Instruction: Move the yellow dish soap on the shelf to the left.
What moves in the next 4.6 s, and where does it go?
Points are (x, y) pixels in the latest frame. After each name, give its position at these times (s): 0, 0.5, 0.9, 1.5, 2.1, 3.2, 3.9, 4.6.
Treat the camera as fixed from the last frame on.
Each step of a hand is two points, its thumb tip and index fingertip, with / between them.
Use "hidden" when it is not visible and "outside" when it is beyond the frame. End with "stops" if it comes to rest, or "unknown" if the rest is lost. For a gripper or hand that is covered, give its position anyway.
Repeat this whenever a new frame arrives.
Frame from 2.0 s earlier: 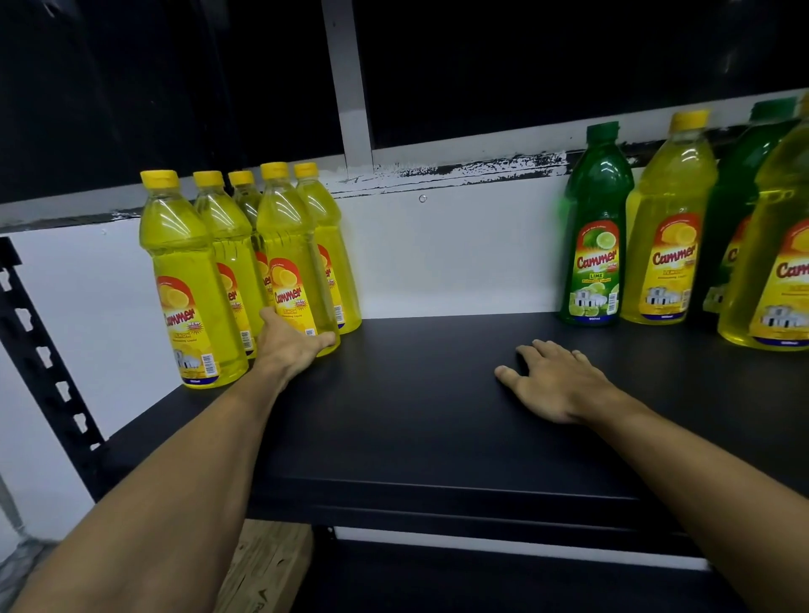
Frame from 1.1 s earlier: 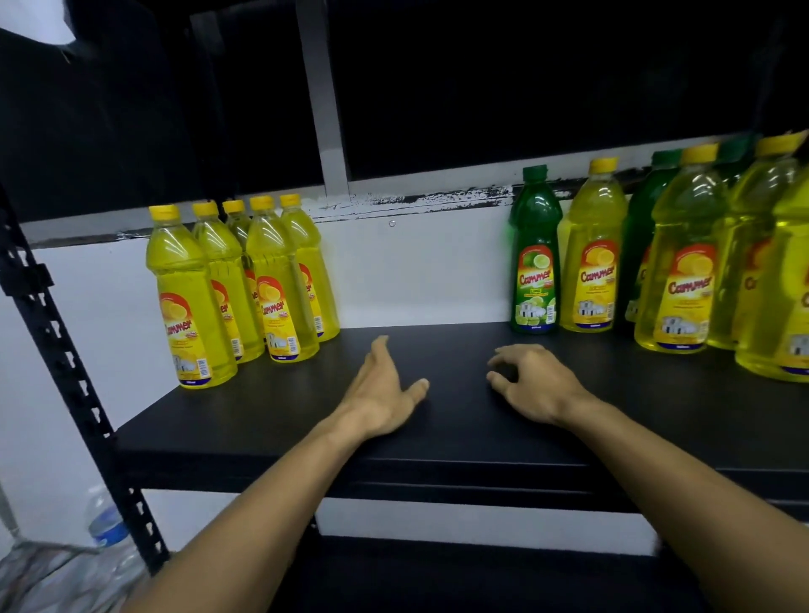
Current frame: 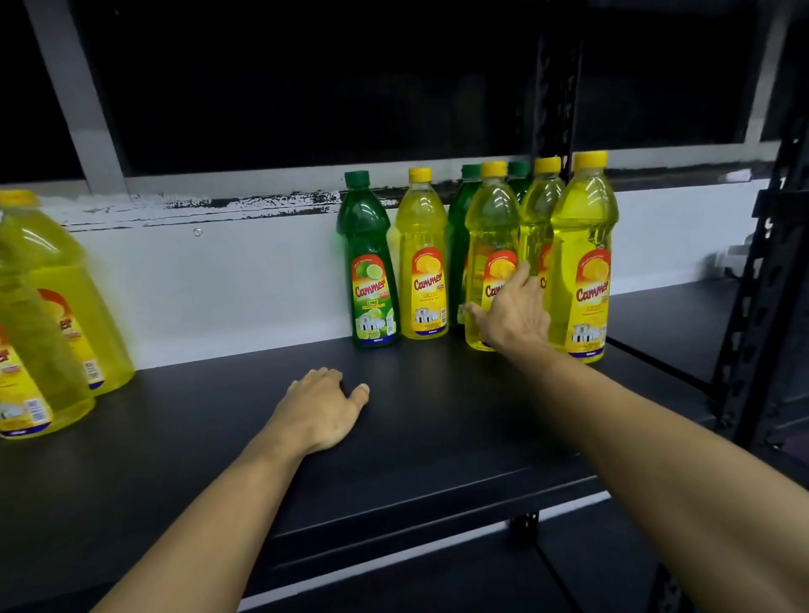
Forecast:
yellow dish soap bottle: (492, 258) (481, 262) (466, 270) (389, 304) (242, 333) (234, 327) outside outside
left hand: (366, 380)/(340, 370) (365, 381)/(338, 372) (358, 384)/(339, 367) (221, 435)/(208, 418) (175, 433)/(190, 416) (304, 422)/(202, 391) (36, 453)/outside (16, 433)/outside
right hand: (468, 305)/(528, 262) (460, 317)/(517, 291) (442, 330)/(491, 294) (367, 393)/(394, 338) (206, 441)/(262, 377) (323, 404)/(339, 379) (267, 419)/(300, 393) (267, 421)/(301, 391)

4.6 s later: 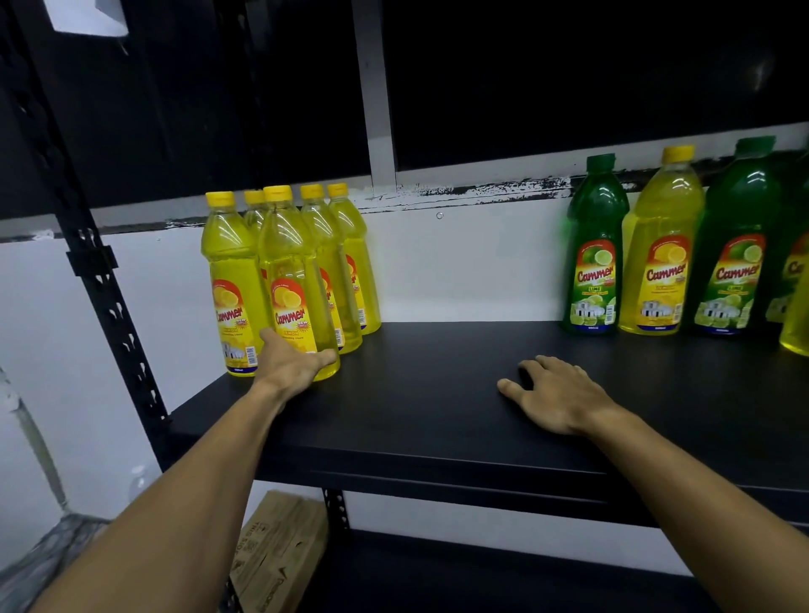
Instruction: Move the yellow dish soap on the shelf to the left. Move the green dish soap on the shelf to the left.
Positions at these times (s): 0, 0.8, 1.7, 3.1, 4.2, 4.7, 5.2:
green dish soap bottle: (595, 246) (595, 246) (595, 246) (595, 246) (603, 249) (621, 278) (553, 290)
left hand: (336, 348)/(283, 331) (337, 345)/(284, 328) (339, 356)/(276, 345) (567, 357)/(543, 347) (534, 352)/(542, 346) (516, 350)/(523, 351) (432, 372)/(437, 364)
right hand: (499, 378)/(519, 360) (499, 378)/(520, 360) (498, 375)/(518, 360) (642, 359)/(650, 356) (566, 302)/(629, 271) (563, 346)/(630, 319) (518, 396)/(557, 319)

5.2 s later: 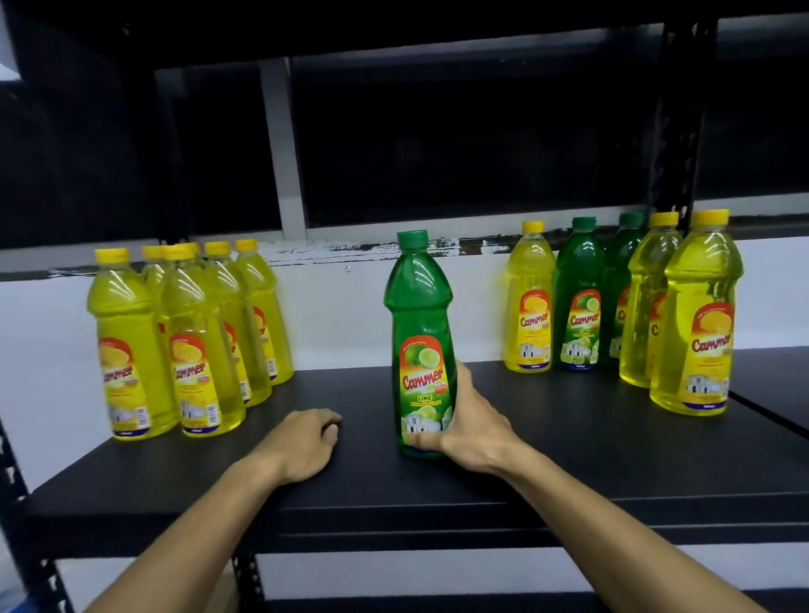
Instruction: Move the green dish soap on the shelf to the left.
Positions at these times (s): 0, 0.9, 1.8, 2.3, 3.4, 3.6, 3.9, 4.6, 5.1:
green dish soap bottle: (421, 345) (395, 341) (317, 315) (314, 308) (312, 307) (313, 307) (314, 307) stops
left hand: (333, 421)/(340, 412) (452, 417)/(369, 395) (350, 372)/(301, 355) (345, 362)/(300, 349) (344, 360)/(297, 349) (345, 359)/(297, 350) (346, 359)/(297, 352) (439, 397)/(417, 378) (443, 396)/(430, 383)
right hand: (402, 440)/(437, 367) (454, 403)/(463, 389) (447, 407)/(465, 393) (446, 406)/(463, 388) (445, 406)/(462, 389) (446, 406)/(463, 388) (446, 406)/(463, 390) (472, 387)/(478, 387) (564, 319)/(601, 301)

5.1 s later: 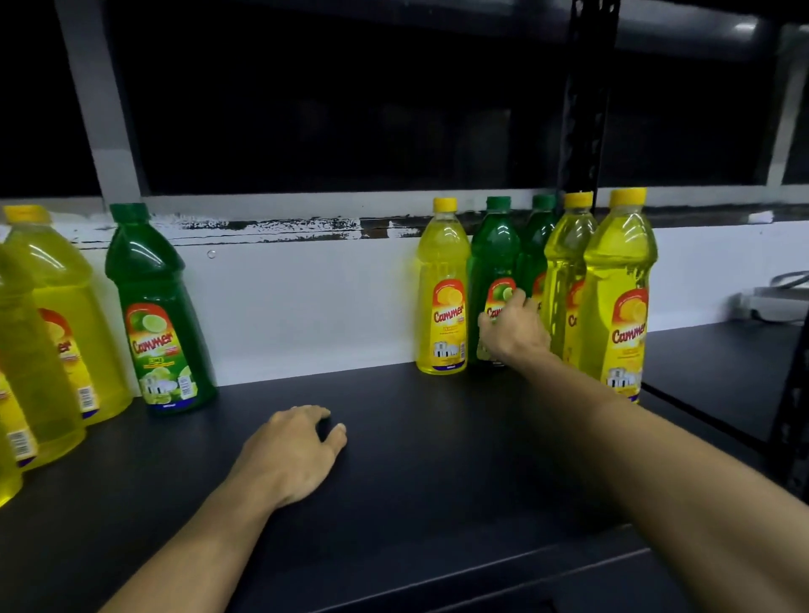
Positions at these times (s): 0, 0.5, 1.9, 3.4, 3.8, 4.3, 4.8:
green dish soap bottle: (494, 281) (494, 284) (359, 347) (99, 352) (108, 338) (118, 330) (120, 330)
left hand: (344, 418)/(329, 400) (343, 415)/(330, 398) (239, 466)/(235, 447) (174, 443)/(76, 420) (174, 423)/(76, 398) (183, 411)/(92, 389) (185, 409)/(93, 389)
right hand: (482, 312)/(518, 291) (474, 295)/(527, 272) (350, 478)/(385, 358) (341, 446)/(356, 419) stops

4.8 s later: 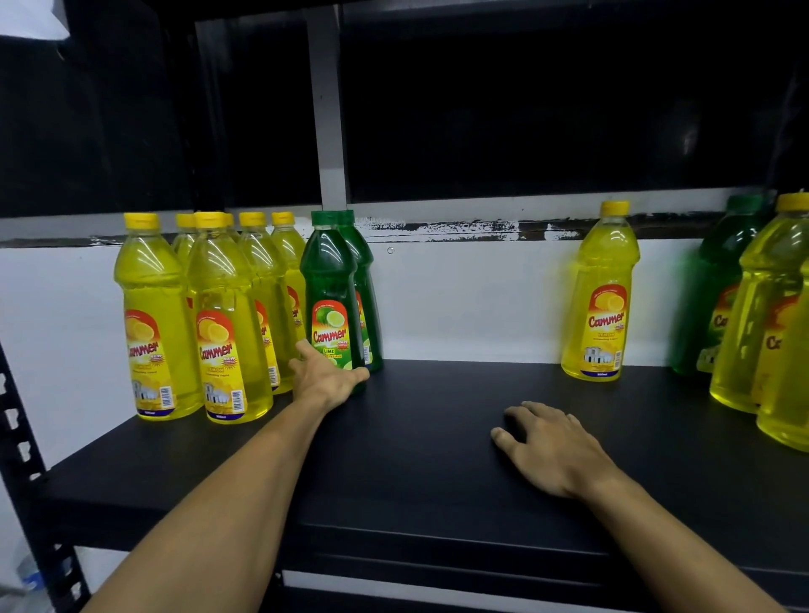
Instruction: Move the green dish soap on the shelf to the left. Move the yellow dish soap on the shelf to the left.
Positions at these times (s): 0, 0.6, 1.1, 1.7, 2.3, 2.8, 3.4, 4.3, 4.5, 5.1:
yellow dish soap bottle: (791, 367) (791, 367) (791, 367) (791, 367) (803, 328) (664, 314) (626, 307) stops
yellow dish soap bottle: (758, 306) (758, 306) (758, 306) (758, 306) (758, 306) (758, 306) (758, 306) (775, 310) (736, 319) (671, 323)
left hand: (366, 372)/(309, 345) (374, 393)/(306, 371) (500, 420)/(461, 381) (549, 404)/(524, 383) stops
right hand: (493, 425)/(503, 405) (490, 422)/(503, 413) (546, 428)/(552, 417) (673, 391)/(670, 380) (731, 386)/outside (610, 368)/(692, 340) (575, 357)/(650, 327) (715, 372)/(806, 352) (681, 389)/(763, 362) (618, 392)/(695, 359)

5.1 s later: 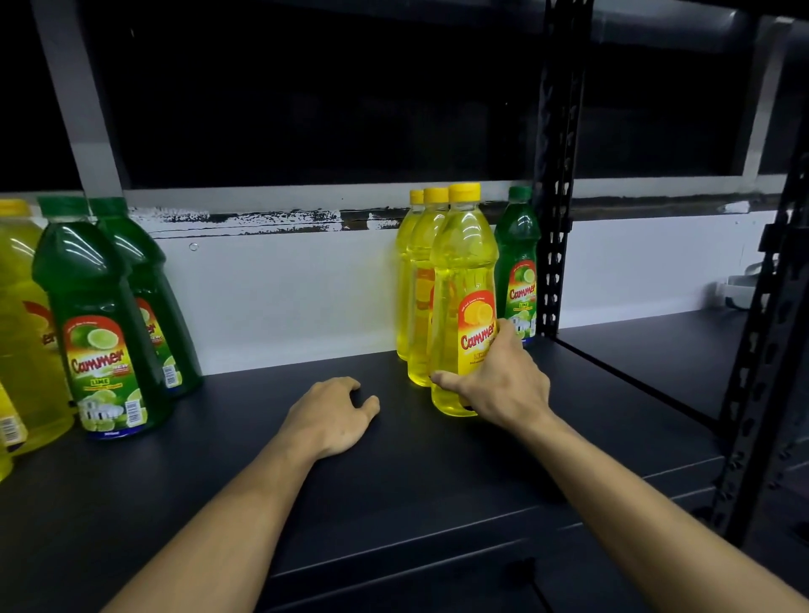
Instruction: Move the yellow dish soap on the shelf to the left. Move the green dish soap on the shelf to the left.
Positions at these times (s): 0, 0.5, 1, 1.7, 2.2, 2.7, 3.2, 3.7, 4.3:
yellow dish soap bottle: (464, 301) (476, 299) (487, 296) stops
green dish soap bottle: (517, 265) (517, 265) (517, 265) (525, 264) (564, 290) (529, 320) (292, 344) (196, 355) (174, 358)
left hand: (376, 392)/(358, 377) (375, 393)/(357, 377) (376, 392)/(358, 376) (376, 389)/(360, 373) (375, 391)/(359, 388) (340, 429)/(330, 421) (173, 479)/(159, 461) (146, 478)/(137, 465) (271, 439)/(172, 395)
right hand: (429, 371)/(490, 331) (440, 368)/(497, 326) (541, 277)/(525, 307) (491, 319)/(531, 301) (521, 359)/(563, 335) (478, 416)/(532, 376) (255, 470)/(335, 390) (155, 477)/(263, 402) (313, 389)/(332, 367)

